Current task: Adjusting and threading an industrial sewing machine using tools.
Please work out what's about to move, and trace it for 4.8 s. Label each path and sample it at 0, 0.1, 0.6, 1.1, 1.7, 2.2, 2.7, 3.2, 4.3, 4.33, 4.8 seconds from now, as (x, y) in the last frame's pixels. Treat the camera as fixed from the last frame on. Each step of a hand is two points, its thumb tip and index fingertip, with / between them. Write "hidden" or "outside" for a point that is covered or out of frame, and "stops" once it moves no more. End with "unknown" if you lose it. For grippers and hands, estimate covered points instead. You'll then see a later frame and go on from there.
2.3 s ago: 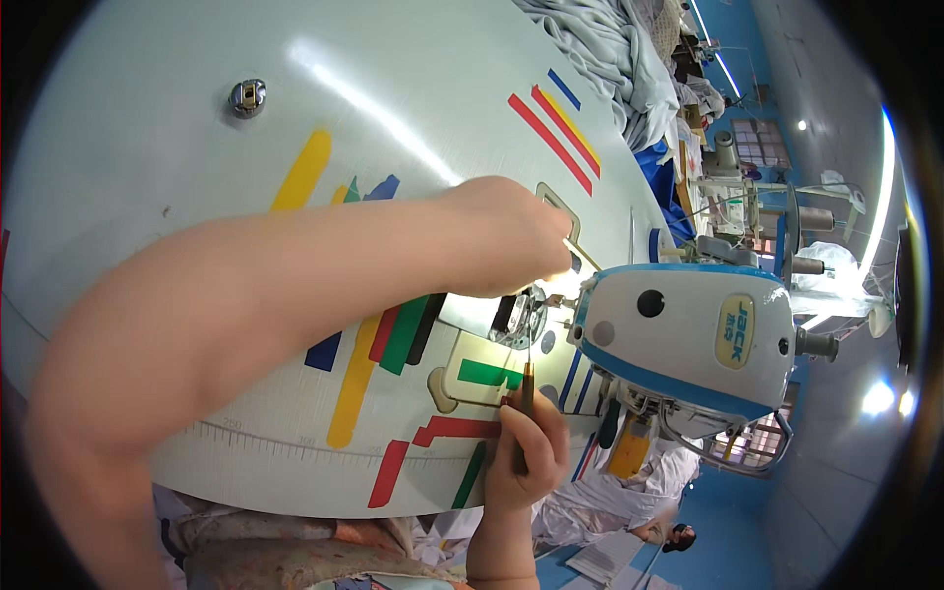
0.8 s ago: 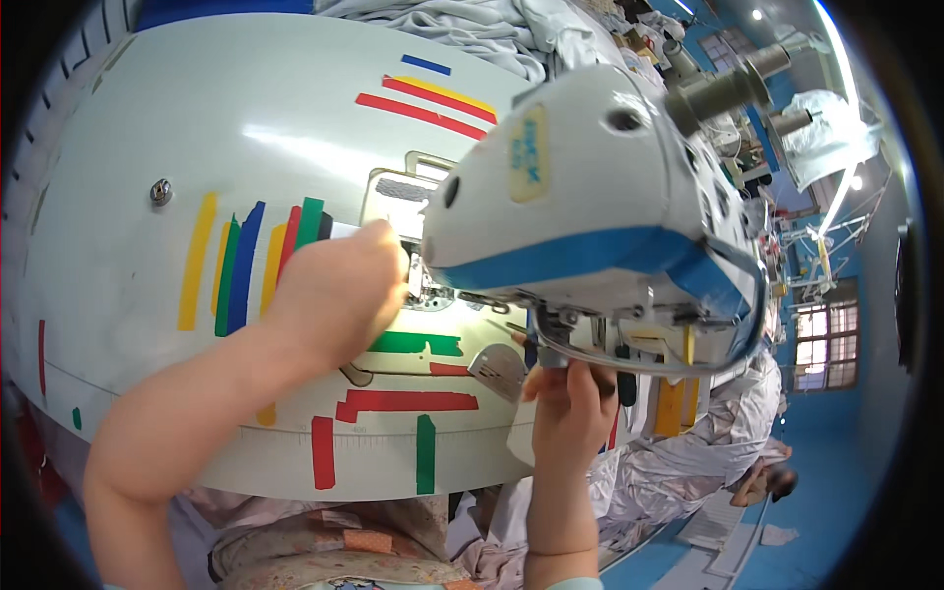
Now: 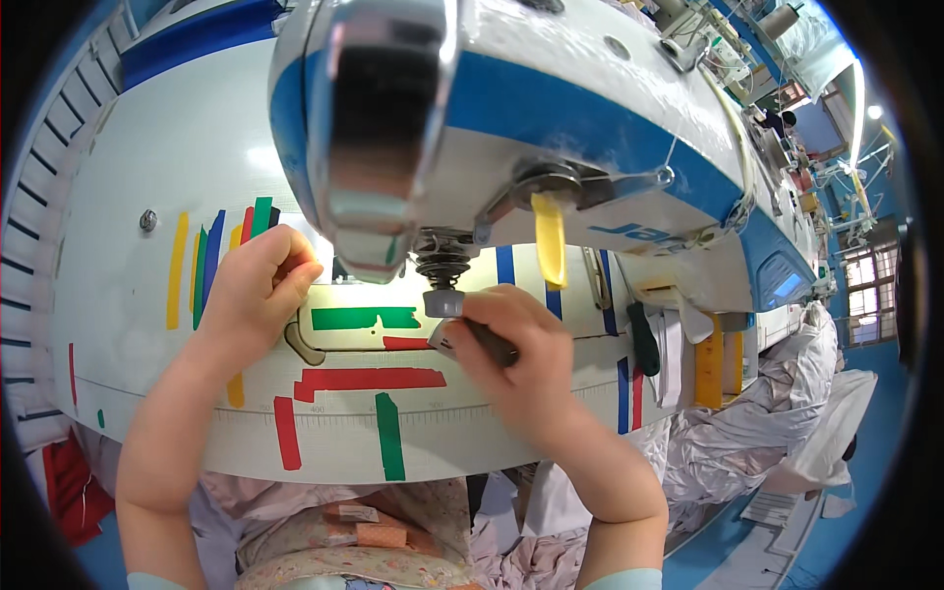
dark-handled pointed tool: (479, 335) (461, 342) (464, 365) (482, 332) (461, 322) (479, 326) (504, 313) (507, 284) (469, 320) (464, 318) (437, 312)
left hand: (310, 267)/(297, 270) (311, 267)/(297, 272) (312, 270)/(297, 272) (312, 271)/(299, 276) (318, 277)/(303, 279) (304, 272)/(293, 277) (287, 273)/(271, 276) (254, 262)/(261, 261) (271, 260)/(281, 259) (273, 260)/(283, 261) (281, 261)/(290, 260)
right hand: (454, 328)/(456, 310) (440, 332)/(441, 312) (445, 352)/(442, 336) (450, 317)/(454, 300) (441, 307)/(429, 286) (457, 320)/(461, 300) (494, 330)/(495, 308) (482, 288)/(476, 276) (443, 318)/(440, 297) (442, 318)/(440, 298) (427, 327)/(422, 304)

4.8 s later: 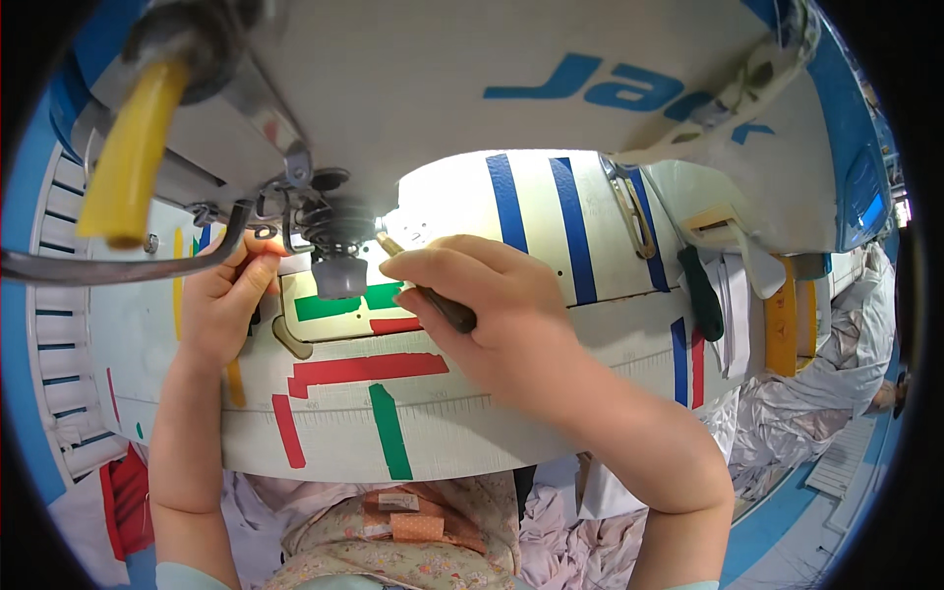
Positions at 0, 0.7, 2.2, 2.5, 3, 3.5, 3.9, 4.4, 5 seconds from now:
dark-handled pointed tool: (425, 286) (513, 257) (485, 289) (505, 352) (453, 350) (412, 346) (414, 357) (505, 264) (504, 306)
left hand: (268, 256)/(279, 252) (268, 269)/(266, 269) (273, 283)/(283, 265) (282, 267)/(288, 269) (289, 274)/(299, 270) (288, 267)/(296, 265) (288, 271)/(297, 269) (286, 271)/(293, 269) (284, 278)/(297, 271)
right hand: (419, 305)/(400, 280) (494, 267)/(491, 246) (464, 298)/(455, 277) (444, 332)/(439, 310) (413, 357)/(403, 334) (415, 350)/(382, 334) (412, 363)/(385, 350) (494, 289)/(494, 275) (457, 288)/(450, 273)

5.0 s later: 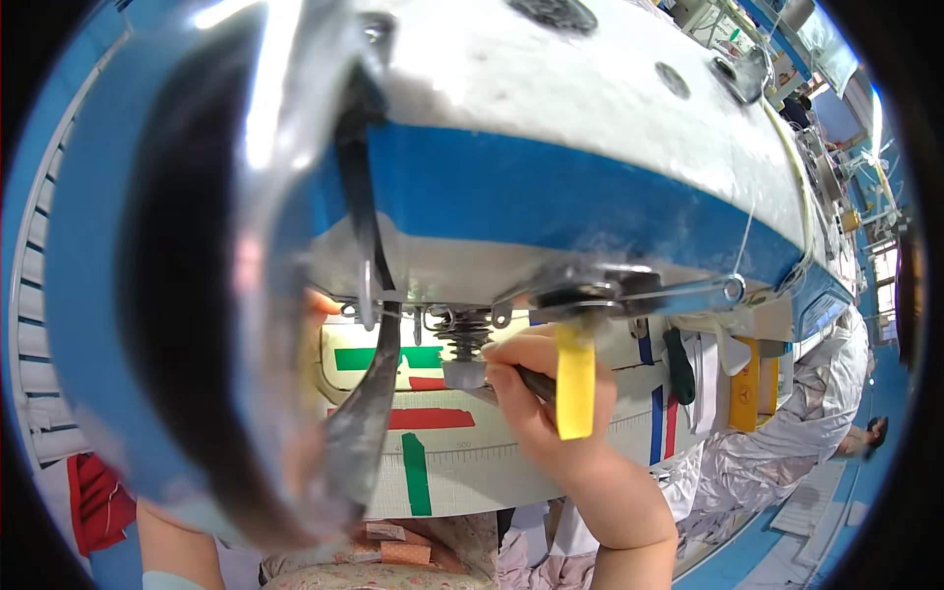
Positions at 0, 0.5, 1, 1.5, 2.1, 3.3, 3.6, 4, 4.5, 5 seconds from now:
dark-handled pointed tool: (534, 381) (522, 373) (511, 366) (502, 368) (502, 363) hidden hidden hidden hidden hidden
left hand: (314, 324)/(326, 320) (320, 321)/(328, 320) (299, 311)/(301, 320) (304, 319)/(317, 319) (259, 328)/(269, 303) (318, 311)/(328, 311) (324, 315)/(335, 312) (324, 306)/(332, 308) (320, 306)/(327, 305) (301, 327)/(306, 313)
right hand: (495, 362)/(495, 351) (507, 348)/(509, 336) (491, 366)/(494, 350) (480, 368)/(478, 353) (482, 364)/(482, 350) (875, 295)/(873, 285) (842, 253)/(829, 246) (826, 289)/(819, 271) (833, 290)/(825, 273) (837, 259)/(827, 249)

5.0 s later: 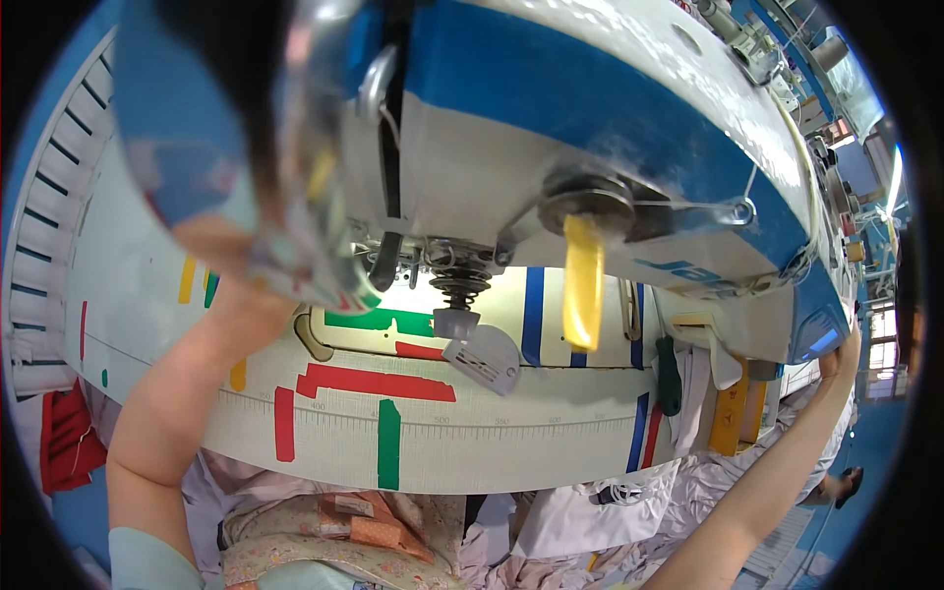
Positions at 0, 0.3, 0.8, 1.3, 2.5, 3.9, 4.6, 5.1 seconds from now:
left hand: (300, 281)/(307, 267) (314, 278)/(323, 261) (311, 284)/(334, 243) (316, 278)/(318, 218) (326, 269)/(320, 268) (280, 261)/(295, 252) (317, 311)/(329, 305) (312, 384)/(313, 378)
right hand: (841, 305)/(832, 293) (848, 278)/(837, 274) (842, 289)/(830, 280) (835, 332)/(831, 316) (836, 328)/(830, 313) (864, 314)/(855, 309) (809, 429)/(791, 433) (390, 363)/(374, 346)

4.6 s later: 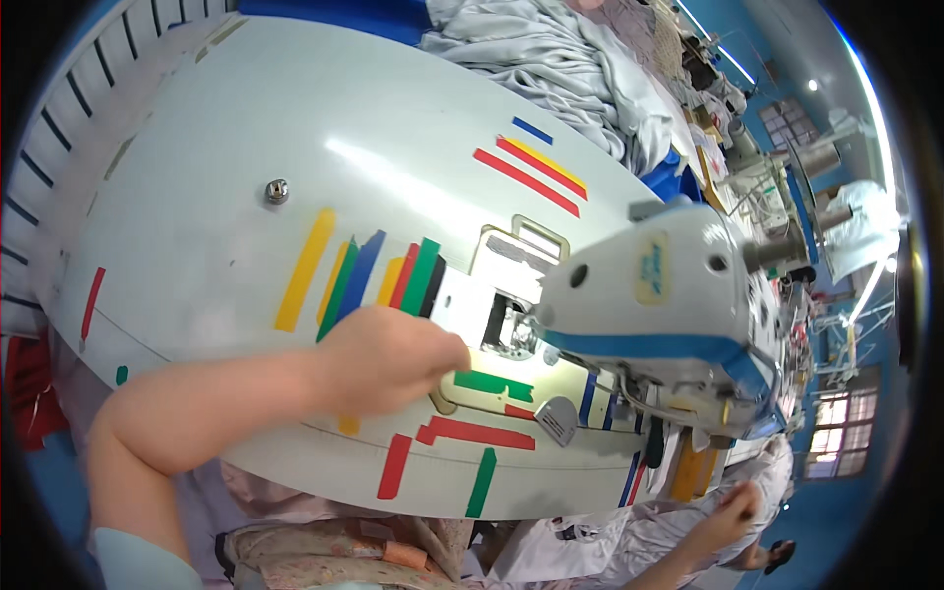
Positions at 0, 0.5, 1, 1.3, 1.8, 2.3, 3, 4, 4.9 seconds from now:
dark-handled pointed tool: hidden (476, 438) (579, 433) (590, 431) (619, 438) (621, 455) (605, 426) (642, 418) (642, 418)
left hand: (439, 367)/(450, 363) (442, 434)/(441, 429) (411, 456)/(409, 444) (404, 451)/(405, 436) (410, 440)/(410, 422) (407, 441)/(401, 429) (404, 425)/(417, 411) (251, 274)/(247, 259) (383, 382)/(394, 375)
right hand: (752, 482)/(738, 484) (499, 418)/(490, 404) (586, 429)/(581, 419) (595, 428)/(598, 418) (619, 430)/(625, 432) (624, 435)/(647, 429) (604, 432)/(615, 418) (583, 430)/(587, 425) (562, 391)/(577, 370)

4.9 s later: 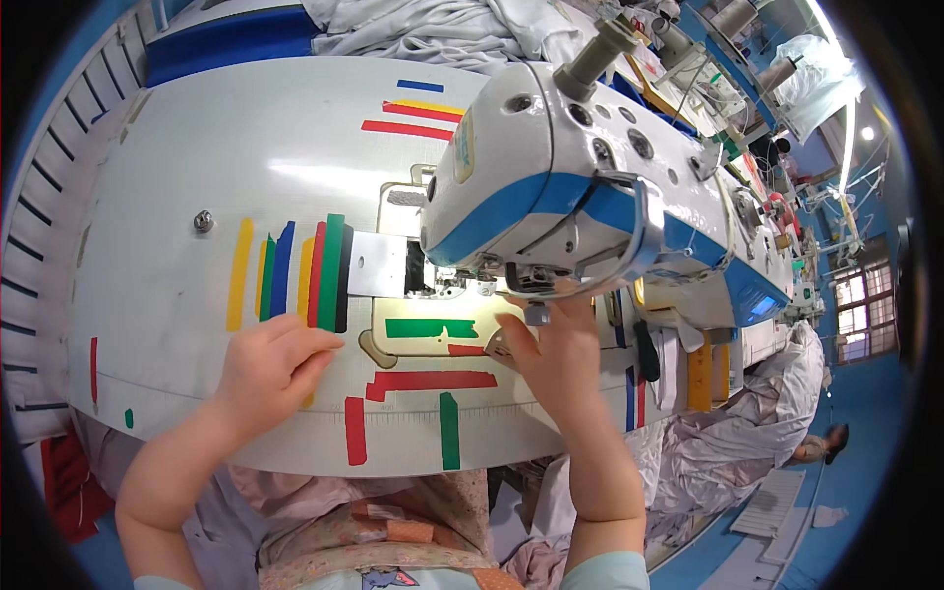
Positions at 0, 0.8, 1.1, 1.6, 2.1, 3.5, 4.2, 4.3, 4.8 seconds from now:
half-round metal needle plate: (500, 348) (508, 342) (508, 370) (446, 391) (435, 402) (462, 276) (452, 278) (449, 276) (442, 278)
left hand: (323, 354)/(330, 344) (388, 317)/(404, 296) (385, 320)/(394, 307) (400, 383)/(430, 350) (409, 400)/(442, 373) (420, 349)/(439, 321) (406, 336)/(426, 305) stops
right hand: (508, 321)/(515, 295) (515, 357)/(529, 318) (512, 360)/(520, 341) (477, 404)/(468, 402) (467, 416)/(461, 402) (504, 272)/(506, 270) (510, 290)/(521, 275) (514, 294)/(525, 272) (460, 287)/(482, 254)

